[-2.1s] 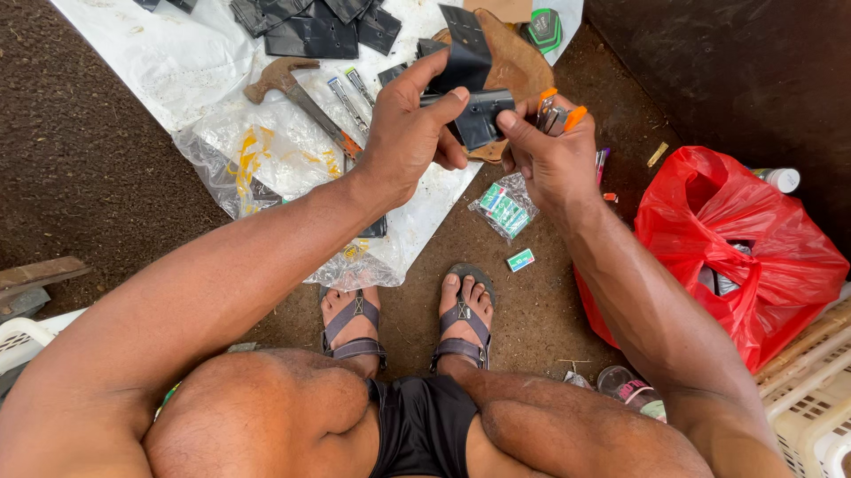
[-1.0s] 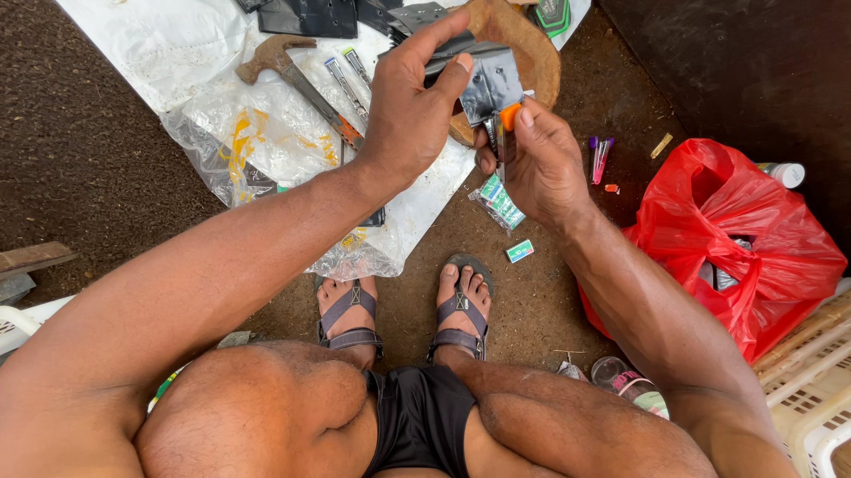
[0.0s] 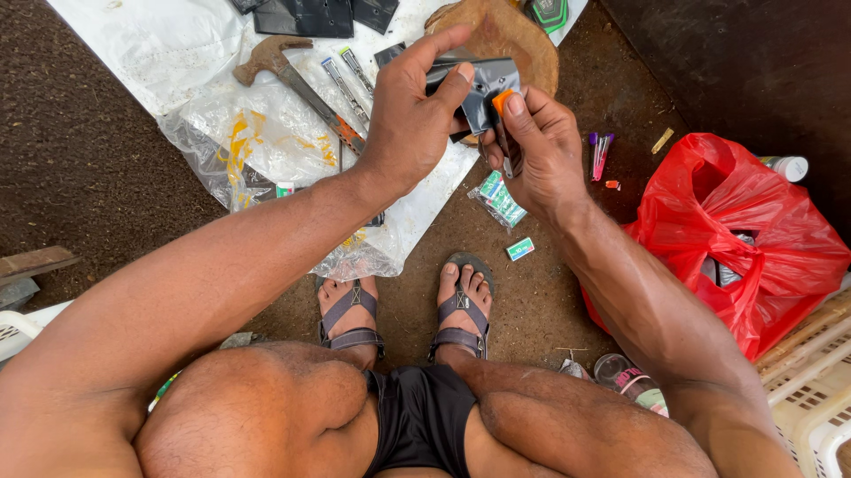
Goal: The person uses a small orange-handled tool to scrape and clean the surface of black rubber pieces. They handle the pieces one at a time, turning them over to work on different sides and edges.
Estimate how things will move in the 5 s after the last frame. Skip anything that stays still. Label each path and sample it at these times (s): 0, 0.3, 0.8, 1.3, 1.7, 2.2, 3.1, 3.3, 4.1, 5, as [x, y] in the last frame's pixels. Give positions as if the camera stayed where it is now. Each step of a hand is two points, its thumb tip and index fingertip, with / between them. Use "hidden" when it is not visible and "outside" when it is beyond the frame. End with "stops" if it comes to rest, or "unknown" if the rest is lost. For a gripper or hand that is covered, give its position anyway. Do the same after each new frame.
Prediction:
small orange and metal stapler: [504, 122] [520, 114] [517, 113] [501, 126] [488, 128] [538, 119] [567, 30] [533, 106] [481, 47] [395, 62]
bunch of flat black plastic pieces: [481, 88] [480, 88] [480, 89] [480, 79] [485, 84] [484, 93] [472, 58] [442, 115] [410, 124] [350, 112]
left hand: [473, 65]/[474, 26] [467, 65]/[468, 25] [467, 70]/[469, 31] [462, 65]/[462, 25] [470, 74]/[472, 37] [464, 71]/[470, 44] [374, 91]/[403, 122] [389, 97]/[429, 131] [385, 107]/[397, 120] [331, 92]/[318, 78]
right hand: [517, 97]/[495, 106] [540, 91]/[504, 96] [534, 89]/[507, 99] [524, 101]/[490, 117] [507, 104]/[478, 118] [516, 134]/[503, 114] [518, 47]/[514, 54] [485, 123]/[477, 121] [463, 72]/[459, 25] [381, 100]/[381, 92]

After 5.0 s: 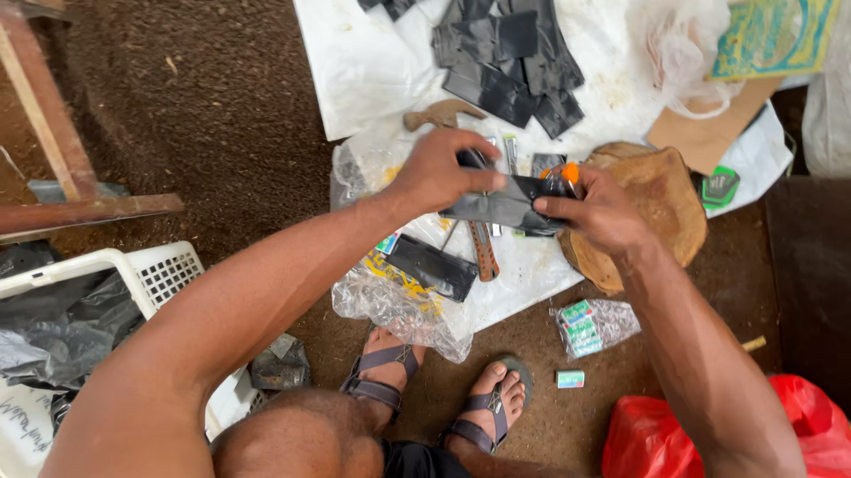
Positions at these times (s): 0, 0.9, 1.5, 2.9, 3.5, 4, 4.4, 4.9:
small orange and metal stapler: [564, 179] [625, 144] [794, 229] [766, 291] [764, 275] [763, 269] [785, 273] [785, 269]
bunch of flat black plastic pieces: [503, 203] [543, 128] [677, 178] [809, 223] [798, 223] [795, 222] [786, 223] [783, 226]
left hand: [498, 185]/[491, 165] [538, 81]/[553, 24] [644, 165]/[668, 145] [753, 270]/outside [744, 278]/outside [742, 275]/[849, 242] [732, 273]/[836, 236] [730, 275]/[837, 238]
right hand: [535, 205]/[535, 195] [571, 154]/[577, 148] [721, 214]/[729, 203] [815, 297]/[754, 245] [815, 276]/[760, 241] [806, 270]/[757, 244] [837, 272]/[774, 251] [842, 268]/[778, 248]

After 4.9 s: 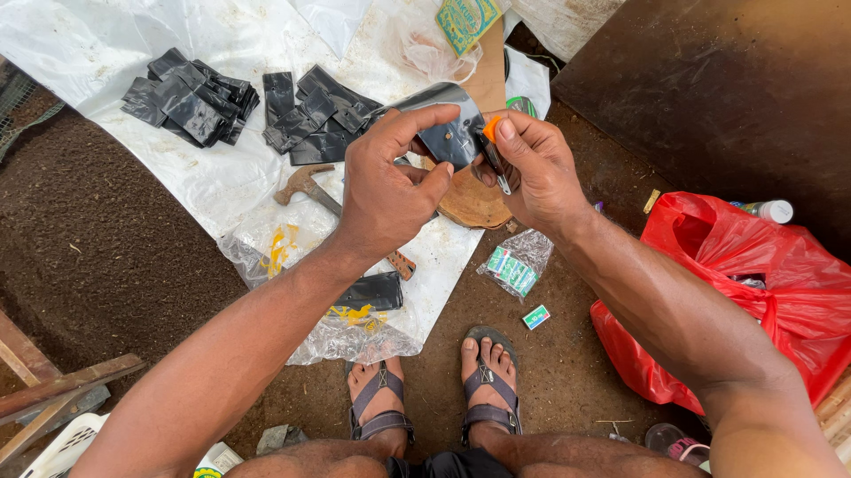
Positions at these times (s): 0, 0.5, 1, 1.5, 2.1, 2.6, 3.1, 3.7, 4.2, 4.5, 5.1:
small orange and metal stapler: [491, 143] [496, 140] [479, 160] [474, 158] [428, 195] [455, 197] [451, 189] [451, 163] [514, 109] [593, 120] [572, 148]
bunch of flat black plastic pieces: [444, 119] [450, 115] [451, 115] [456, 115] [271, 147] [148, 91] [132, 64] stops
bunch of flat black plastic pieces: [298, 121] [298, 121] [298, 121] [298, 121] [298, 121] [298, 121] [229, 55] [242, 18] [433, 21] [482, 80] [516, 96]
left hand: [447, 165]/[457, 106] [450, 161]/[455, 107] [442, 147]/[455, 102] [445, 147]/[458, 100] [303, 146]/[300, 120] [180, 125]/[144, 101] [273, 113]/[256, 70] [304, 60]/[303, 54] [425, 49]/outside [467, 90]/[487, 55] [483, 168]/[511, 72]
right hand: [508, 122]/[480, 135] [516, 122]/[486, 131] [495, 141]/[466, 151] [484, 144]/[464, 151] [424, 201]/[419, 206] [452, 197]/[442, 196] [434, 200]/[433, 194] [418, 169]/[414, 165] [465, 107]/[469, 107] [517, 122]/[525, 89] [507, 145]/[519, 131]

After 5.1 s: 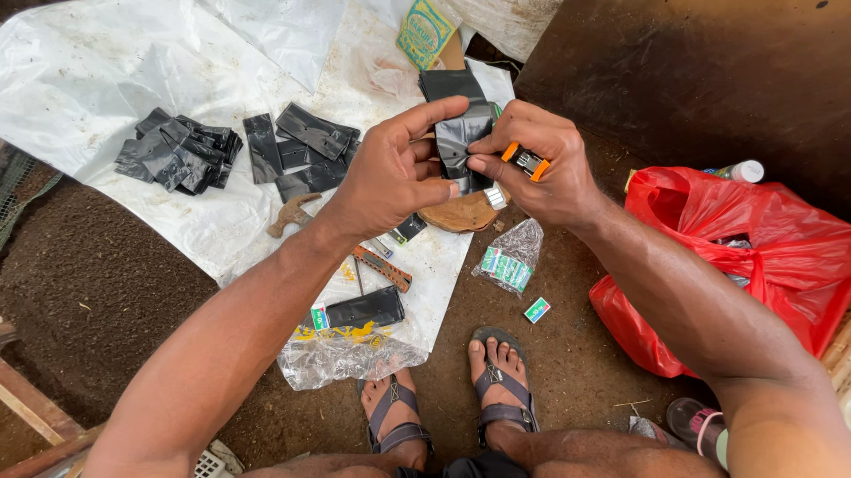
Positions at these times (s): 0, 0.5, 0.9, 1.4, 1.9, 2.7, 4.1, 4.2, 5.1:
small orange and metal stapler: [525, 161] [521, 164] [520, 155] [530, 125] [548, 131] [515, 156] [508, 165] [506, 161] [501, 167]
bunch of flat black plastic pieces: [459, 130] [460, 138] [459, 151] [470, 151] [464, 157] [458, 154] stops
left hand: [452, 189]/[463, 106] [458, 171]/[466, 104] [456, 181]/[470, 111] [453, 187]/[475, 118] [450, 179]/[470, 128] [453, 181]/[463, 122] [452, 172]/[461, 127] [456, 174]/[461, 124] [450, 187]/[461, 123]
right hand: [470, 167]/[478, 153] [470, 205]/[474, 151] [471, 165]/[480, 146] [477, 141]/[486, 137] [502, 131]/[500, 129] [466, 184]/[470, 156] [467, 190]/[468, 161] [464, 184]/[466, 163] [460, 196]/[464, 168]

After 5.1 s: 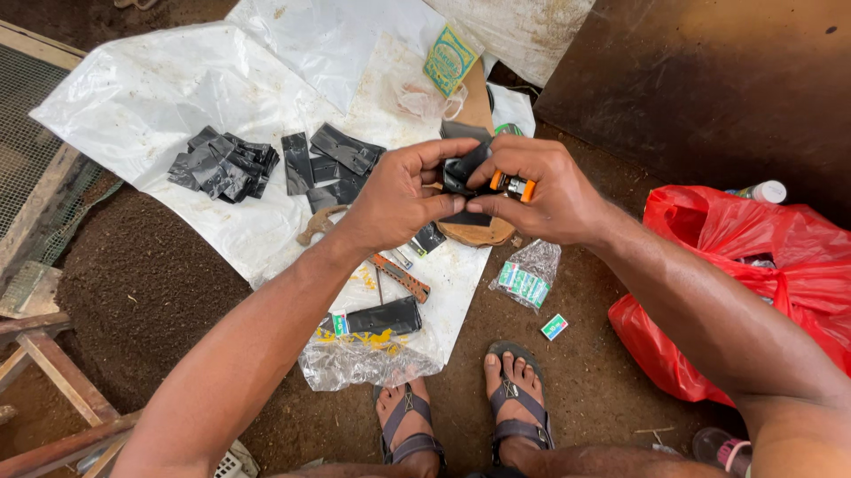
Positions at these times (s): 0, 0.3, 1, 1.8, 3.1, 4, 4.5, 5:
small orange and metal stapler: [512, 186] [508, 188] [517, 187] [510, 204] [520, 170] [525, 181] [515, 188] [525, 166]
right hand: [473, 212]/[477, 186] [474, 199]/[486, 183] [474, 208]/[480, 197] [474, 225]/[471, 182] [477, 185]/[481, 176] [479, 191]/[484, 188] [467, 207]/[478, 186] [481, 175]/[495, 166]

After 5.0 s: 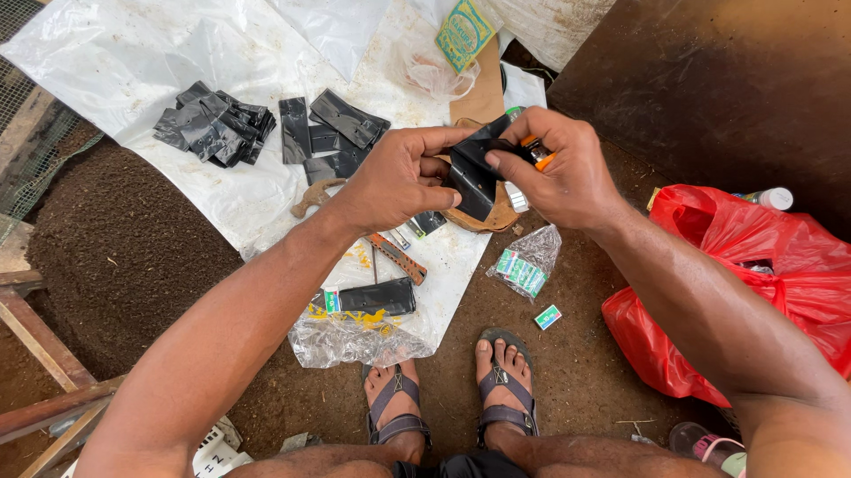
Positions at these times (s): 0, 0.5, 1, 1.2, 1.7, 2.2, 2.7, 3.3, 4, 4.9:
small orange and metal stapler: [539, 153] [535, 175] [521, 178] [532, 170] [545, 158] [538, 171] [526, 174] [548, 149] [534, 159] [531, 157]
left hand: [456, 200]/[479, 136] [468, 188]/[477, 132] [465, 197]/[477, 135] [467, 203]/[483, 140] [464, 206]/[483, 145] [471, 199]/[482, 138] [470, 194]/[483, 134] [462, 207]/[486, 137] [471, 200]/[481, 134] [464, 201]/[483, 133]
right hand: [490, 159]/[506, 150] [486, 191]/[494, 175] [475, 221]/[490, 174] [482, 179]/[498, 173] [500, 160]/[513, 138] [489, 180]/[496, 176] [482, 209]/[495, 172] [501, 147]/[507, 137] [492, 169]/[499, 178] [488, 169]/[506, 164]

